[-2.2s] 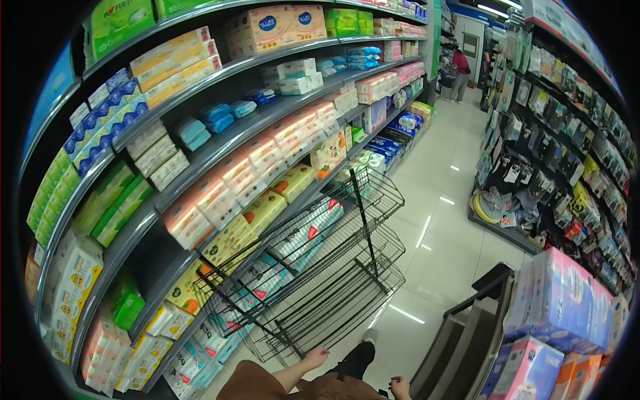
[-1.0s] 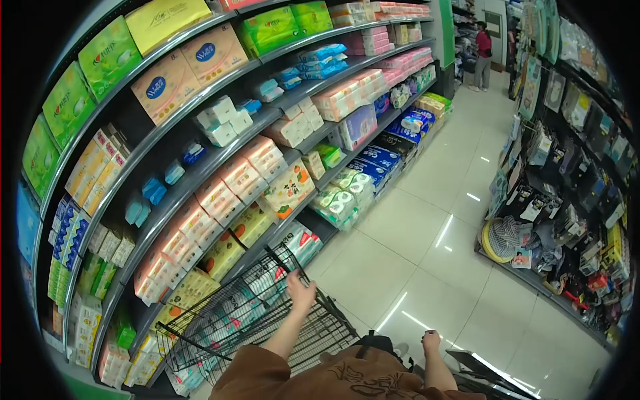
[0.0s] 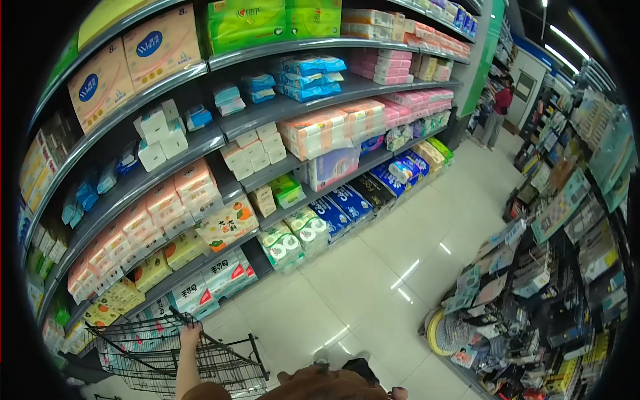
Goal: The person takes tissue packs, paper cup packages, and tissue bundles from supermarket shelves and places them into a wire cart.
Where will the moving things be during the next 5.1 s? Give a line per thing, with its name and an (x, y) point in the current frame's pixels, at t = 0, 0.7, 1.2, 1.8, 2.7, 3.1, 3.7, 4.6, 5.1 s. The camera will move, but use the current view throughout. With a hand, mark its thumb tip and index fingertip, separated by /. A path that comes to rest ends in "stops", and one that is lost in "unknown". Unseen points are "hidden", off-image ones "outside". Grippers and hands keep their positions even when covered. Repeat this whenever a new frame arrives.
black wire cart: (175, 358) (193, 364) (189, 351) (215, 337) (310, 269) (322, 229) (395, 183) (428, 151) (439, 149)
left hand: (198, 327)/(197, 327) (223, 350)/(233, 363) (206, 319)/(214, 329) (206, 301)/(220, 311) (299, 249)/(311, 257) (316, 207)/(322, 217) (379, 164)/(382, 174) (412, 145)/(415, 152) (442, 150)/(444, 156)
right hand: (393, 388)/(391, 388) (417, 327)/(415, 329) (398, 303)/(396, 303) (426, 325)/(424, 327) (438, 243)/(436, 245) (459, 220)/(456, 223) (473, 209)/(471, 212) (475, 168)/(474, 171) (466, 147)/(465, 150)

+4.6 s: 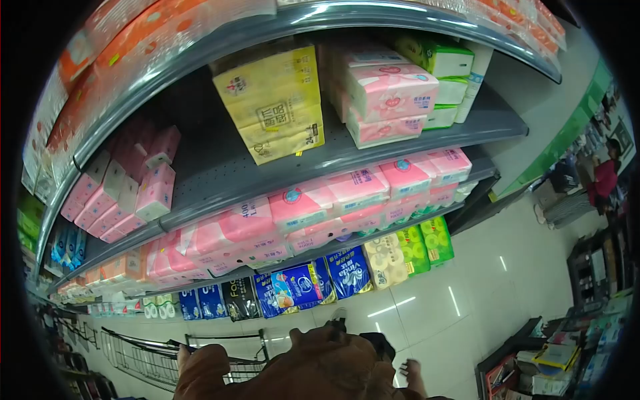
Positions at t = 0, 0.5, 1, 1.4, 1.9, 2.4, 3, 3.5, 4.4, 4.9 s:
black wire cart: (175, 362) (215, 364) (265, 369) (287, 363) (302, 365) (330, 360) (389, 319) (414, 308) (421, 304) (425, 290)
left hand: (196, 323)/(206, 330) (243, 360)/(253, 365) (364, 327)/(364, 343) (418, 347)/(403, 348) (418, 362)/(410, 359) (451, 356)/(443, 358) (510, 273)/(501, 266) (420, 312)/(407, 301) (458, 287)/(443, 276) (414, 300)/(408, 289)
right hand: (407, 360)/(405, 359) (443, 298)/(440, 299) (453, 276)/(451, 278) (400, 297)/(387, 292) (402, 329)/(389, 322) (448, 328)/(437, 323) (484, 241)/(477, 237) (509, 236)/(509, 224) (525, 212)/(523, 202) (503, 251)/(503, 239)

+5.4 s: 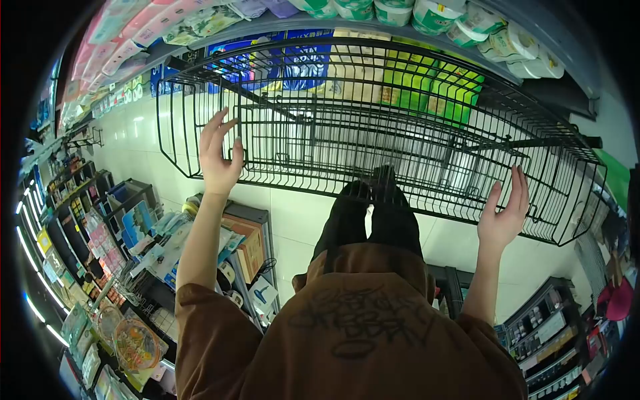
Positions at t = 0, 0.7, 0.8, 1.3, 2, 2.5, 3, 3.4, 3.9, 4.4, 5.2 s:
black wire cart: (365, 135) (360, 124) (362, 118) (371, 108) (377, 114) (372, 85) stops
green tissue pack: hidden hidden hidden hidden hidden hidden hidden hidden hidden (230, 191) (248, 215)
left hand: (237, 138)/(237, 120) (232, 146)/(229, 135) (226, 148)/(222, 136) (218, 157)/(215, 144) (216, 153)/(210, 142) (202, 120)/(199, 109) (275, 212)/(278, 200) (277, 214)/(285, 200) (192, 238)/(206, 227) (199, 198)/(236, 177) (227, 217)/(251, 185)
right hand: (501, 183)/(516, 167) (504, 190)/(512, 175) (503, 189)/(510, 175) (427, 168)/(439, 152) (413, 163)/(429, 155) (404, 132)/(418, 119) unknown

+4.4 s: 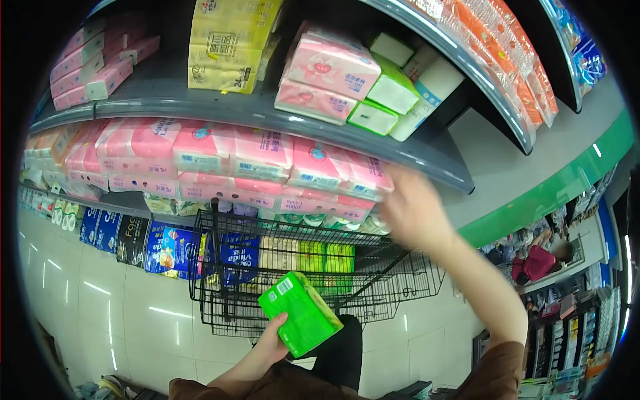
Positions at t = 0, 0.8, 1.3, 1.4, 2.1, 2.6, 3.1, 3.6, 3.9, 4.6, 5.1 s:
green tissue pack: (300, 314) (296, 337) (279, 326) (267, 319) (221, 245) stops
green tissue pack: (392, 87) (400, 104) (314, 315) (309, 314) (262, 255) stops
green tissue pack: (373, 117) (373, 117) (373, 117) (373, 117) (373, 117) (373, 117) (373, 117) (373, 117) (374, 103) (329, 278) (297, 254)
left hand: (288, 316)/(299, 308) (285, 339)/(286, 324) (276, 317)/(270, 303) (271, 311)/(263, 295) (240, 271)/(221, 242) (267, 284)/(264, 259) (293, 305)/(290, 288) (314, 336)/(313, 324) (297, 357)/(295, 347) (339, 292)/(318, 276) (322, 288)/(317, 276)
right hand: (388, 209)/(383, 193) (404, 143)/(418, 119) (320, 354)/(316, 345) (324, 348)/(328, 330) (276, 273)/(285, 253) (345, 280)/(354, 269) (349, 280)/(356, 270) (415, 146)/(418, 152) (402, 122)/(400, 126) (366, 309)/(371, 308) (335, 286)/(330, 279)

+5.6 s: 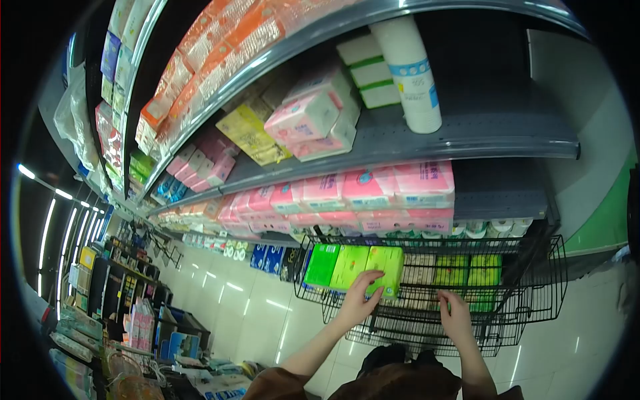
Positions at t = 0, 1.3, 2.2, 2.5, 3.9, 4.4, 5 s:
paper cup package with blue band: (411, 76) (494, 300) (493, 267) (488, 265) (487, 259) stops
white printed paper cup package: hidden (407, 60) (407, 60) (407, 60) (407, 60) (413, 60) (509, 298)
left hand: (382, 288)/(382, 274) (458, 307)/(461, 302) (342, 372)/(342, 375) (402, 356)/(401, 361) (385, 342)/(386, 343) (340, 372)/(342, 373) (359, 349)/(361, 350)
right hand: (442, 300)/(440, 294) (443, 337)/(466, 307) (474, 285)/(491, 256) (473, 276)/(490, 251) (397, 121)/(412, 86) (401, 76)/(423, 74) (497, 302)/(517, 290)

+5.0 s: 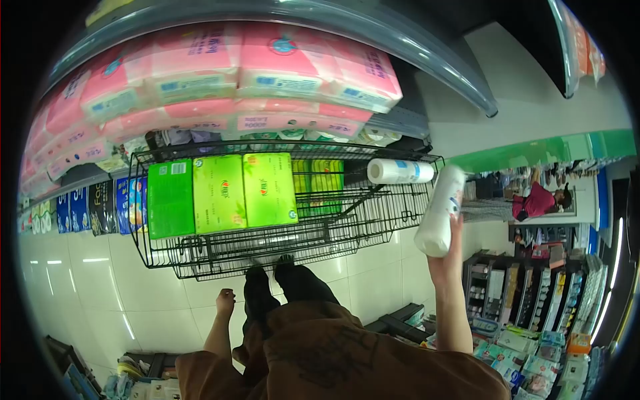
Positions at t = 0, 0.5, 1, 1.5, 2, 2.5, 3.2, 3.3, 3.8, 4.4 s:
white printed paper cup package: (440, 211) (408, 195) stops
long white printed paper cup package: hidden hidden outside outside (479, 27) (468, 185) (420, 175) stops
left hand: (231, 291)/(231, 290) (229, 291)/(230, 290) (230, 305)/(230, 304) (236, 312)/(237, 312) (228, 295)/(229, 294) (236, 297)/(235, 296) (299, 282)/(296, 274) (332, 262)/(327, 251) outside outside
right hand: (460, 219)/(455, 206) (434, 179)/(439, 168) unknown

